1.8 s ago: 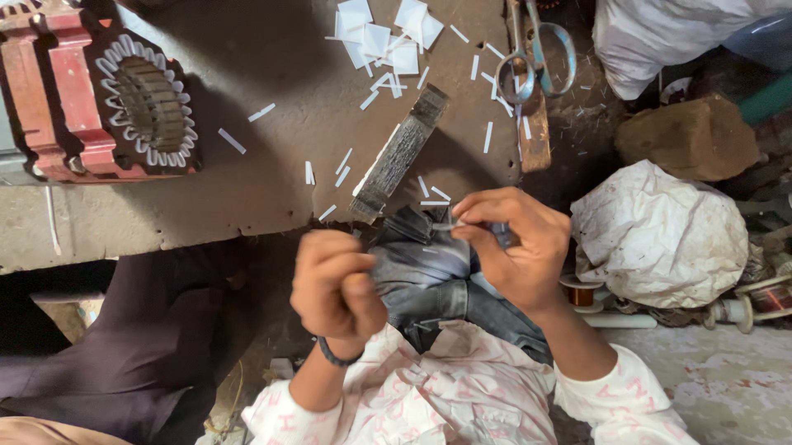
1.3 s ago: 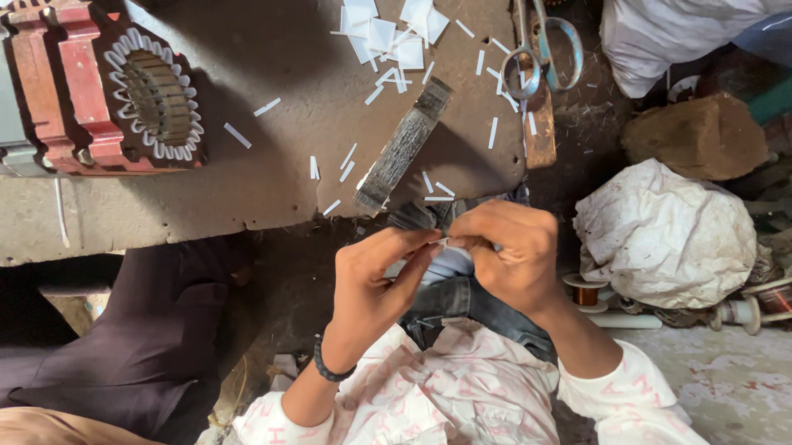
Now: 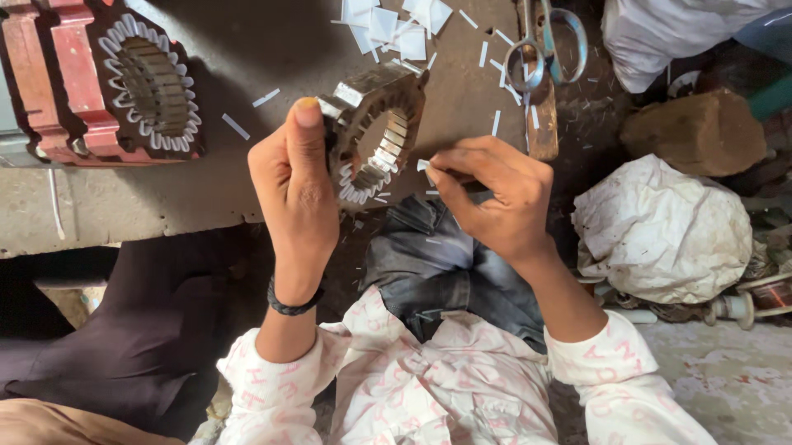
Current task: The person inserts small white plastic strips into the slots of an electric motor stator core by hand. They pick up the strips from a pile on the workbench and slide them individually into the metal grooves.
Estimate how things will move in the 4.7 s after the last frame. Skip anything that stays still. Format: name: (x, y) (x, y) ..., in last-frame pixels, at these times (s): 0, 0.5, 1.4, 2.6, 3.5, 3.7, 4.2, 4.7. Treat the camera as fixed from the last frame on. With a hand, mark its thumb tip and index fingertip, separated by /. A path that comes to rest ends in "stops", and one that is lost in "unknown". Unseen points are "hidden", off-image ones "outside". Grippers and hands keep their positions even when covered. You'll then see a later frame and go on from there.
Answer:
small dark metal stator core: (375, 133) (410, 137) (390, 147) (379, 157) (379, 157) (400, 118) (376, 146) (376, 153)
white plastic insulation strip: hidden hidden hidden (465, 232) (468, 208) (439, 191) (388, 172) (386, 186)
left hand: (311, 107)/(328, 164) (384, 130)/(375, 157) (390, 116)/(358, 184) (454, 243)/(455, 229) (402, 164)/(369, 118) (431, 108)/(360, 18) (379, 158)/(343, 100) (382, 176)/(343, 104)
right hand: (431, 161)/(437, 151) (428, 163)/(433, 147) (452, 118)/(456, 89) (474, 225)/(481, 217) (479, 207)/(485, 199) (453, 192)/(456, 182) (397, 178)/(398, 168) (393, 192)/(404, 174)

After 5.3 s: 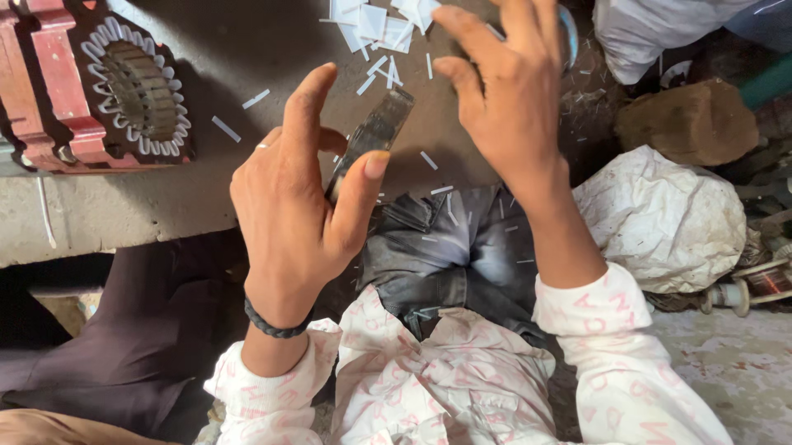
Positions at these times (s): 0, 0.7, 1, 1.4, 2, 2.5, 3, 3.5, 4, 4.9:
small dark metal stator core: (370, 143) (388, 121) (388, 121) (388, 121) (388, 121) (391, 113) (389, 90) (399, 92) (393, 119) (383, 117)
white plastic insulation strip: hidden (440, 170) (461, 206) (448, 215) (428, 232) (410, 135) (407, 118) hidden hidden hidden
left hand: (387, 148)/(326, 76) (379, 111)/(335, 46) (422, 247)/(414, 222) (435, 225)/(433, 215) (415, 233)/(422, 229) (348, 165)/(359, 112) (340, 146)/(373, 122) (361, 145)/(383, 120) (347, 179)/(377, 141) (282, 223)/(287, 174)
right hand: (440, 68)/(447, 26) (442, 188)/(452, 180) (466, 199)/(476, 188) (454, 208)/(468, 196) (443, 232)/(438, 217) (425, 137)/(431, 129) (420, 121)/(426, 107) (410, 99)/(447, 76) (452, 20)/outside (418, 1)/(437, 1)

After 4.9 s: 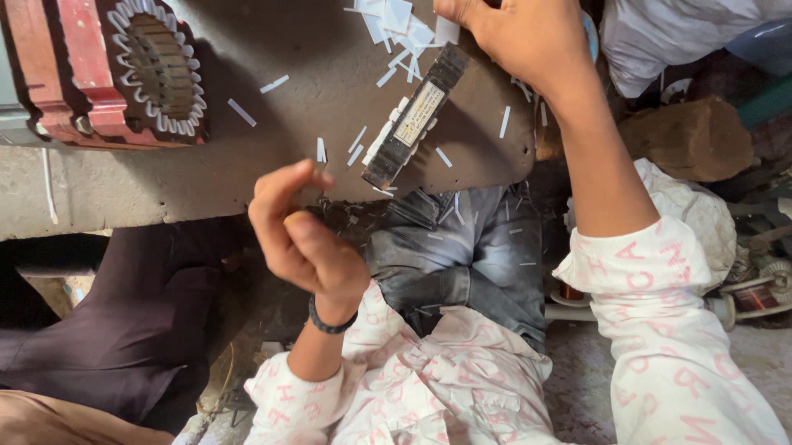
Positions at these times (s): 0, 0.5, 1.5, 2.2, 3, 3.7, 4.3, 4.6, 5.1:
small dark metal stator core: (416, 116) (416, 116) (416, 116) (416, 116) (421, 117) (430, 103) (437, 99) (408, 118) (416, 114)
white plastic insulation strip: hidden (473, 197) (466, 223) (487, 197) (423, 152) (421, 150) hidden hidden hidden
white plastic insulation strip: (447, 28) (460, 37) (460, 37) (460, 37) (460, 37) (460, 37) (460, 37) (468, 95) (479, 211)
left hand: (302, 214)/(307, 165) (451, 225)/(454, 205) (456, 225)/(456, 212) (476, 219)/(473, 192) (442, 88)/(445, 78) (428, 91)/(436, 80) (433, 90)/(441, 84) (453, 79)/(468, 62) (428, 228)/(431, 202)
right hand: outside (482, 187)/(473, 177) (484, 205)/(485, 207) (499, 193)/(505, 185) (430, 154)/(433, 141) (424, 163)/(434, 139) (445, 94)/(477, 76) (452, 147)/(475, 101) (475, 215)/(484, 205)

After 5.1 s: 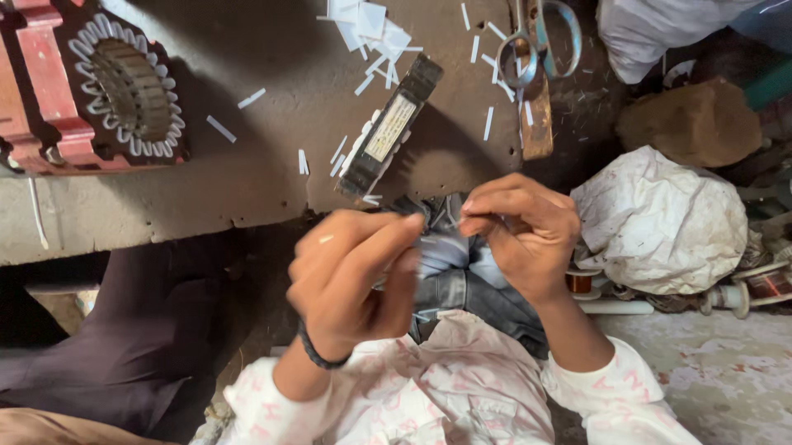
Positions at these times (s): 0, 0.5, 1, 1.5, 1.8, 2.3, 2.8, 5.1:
white plastic insulation strip: (463, 216) (448, 221) (434, 224) (425, 171) (402, 146) (410, 145) (406, 139) hidden
left hand: (410, 238)/(409, 213) (441, 237)/(440, 220) (419, 232)/(426, 231) (321, 207)/(325, 188) (353, 183)/(368, 144) (348, 186)/(368, 151) (343, 181)/(363, 146) (336, 174)/(367, 141)
right hand: (463, 218)/(471, 207) (452, 214)/(461, 211) (449, 227)/(444, 213) (437, 166)/(446, 160) (416, 145)/(421, 138) (421, 146)/(430, 132) (411, 130)/(447, 116) (393, 13)/outside

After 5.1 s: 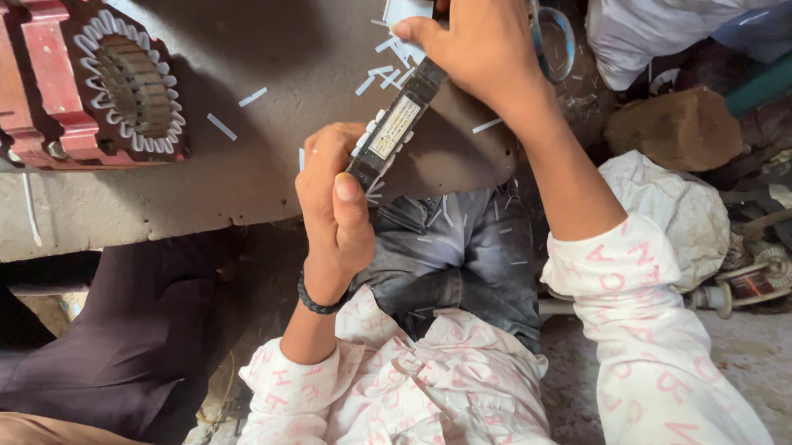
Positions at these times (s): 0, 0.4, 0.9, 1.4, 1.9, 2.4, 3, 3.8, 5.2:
small dark metal stator core: (395, 126) (397, 124) (397, 124) (397, 124) (397, 124) (425, 78) (421, 70) (417, 73) (394, 122)
white plastic insulation strip: hidden hidden (465, 222) (436, 240) (439, 162) (428, 117) (435, 119) (425, 115) hidden
white plastic insulation strip: hidden (427, 45) (427, 45) (427, 45) (427, 45) hidden hidden hidden (441, 56)
left hand: (349, 175)/(375, 146) (323, 241)/(327, 218) (450, 234)/(448, 220) (423, 242)/(429, 242) (348, 208)/(342, 178) (395, 135)/(400, 91) (384, 106)/(398, 89) (385, 114)/(395, 92) (325, 230)/(311, 177)
right hand: (399, 29)/(440, 17) (437, 2)/(449, 4) (472, 215)/(482, 202) (455, 235)/(447, 227) (445, 163)/(453, 154) (440, 119)/(448, 110) (440, 121)/(454, 106) (431, 118)/(443, 104) (458, 54)/(461, 49)

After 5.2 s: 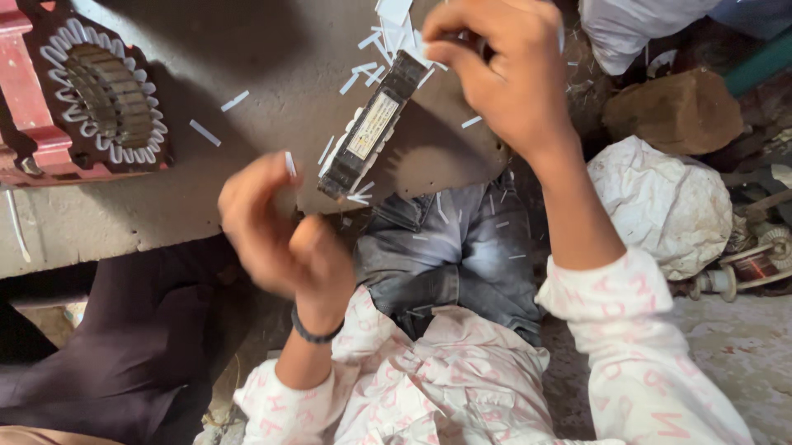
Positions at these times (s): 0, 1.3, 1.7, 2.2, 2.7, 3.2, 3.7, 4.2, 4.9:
small dark metal stator core: (371, 126) (371, 126) (399, 102) (401, 94) (405, 92) (361, 152) (352, 176) stops
white plastic insulation strip: (422, 49) (431, 202) (417, 135) (414, 137) hidden hidden hidden hidden hidden
white plastic insulation strip: hidden hidden hidden hidden hidden (419, 50) (425, 125) (425, 182) (444, 224)
left hand: (305, 240)/(292, 183) (322, 232)/(328, 196) (395, 136)/(366, 153) (405, 124)/(379, 91) (416, 119)/(389, 95) (312, 220)/(347, 145) (269, 264)/(278, 185) (403, 253)/(403, 246) (437, 235)/(435, 220)
right hand: (440, 47)/(441, 41) (441, 201)/(449, 192) (431, 140)/(439, 133) (410, 144)/(424, 122) (416, 126)/(444, 112) (443, 88)/(450, 62) (414, 199)/(432, 149) (438, 197)/(436, 189) (457, 215)/(463, 211)

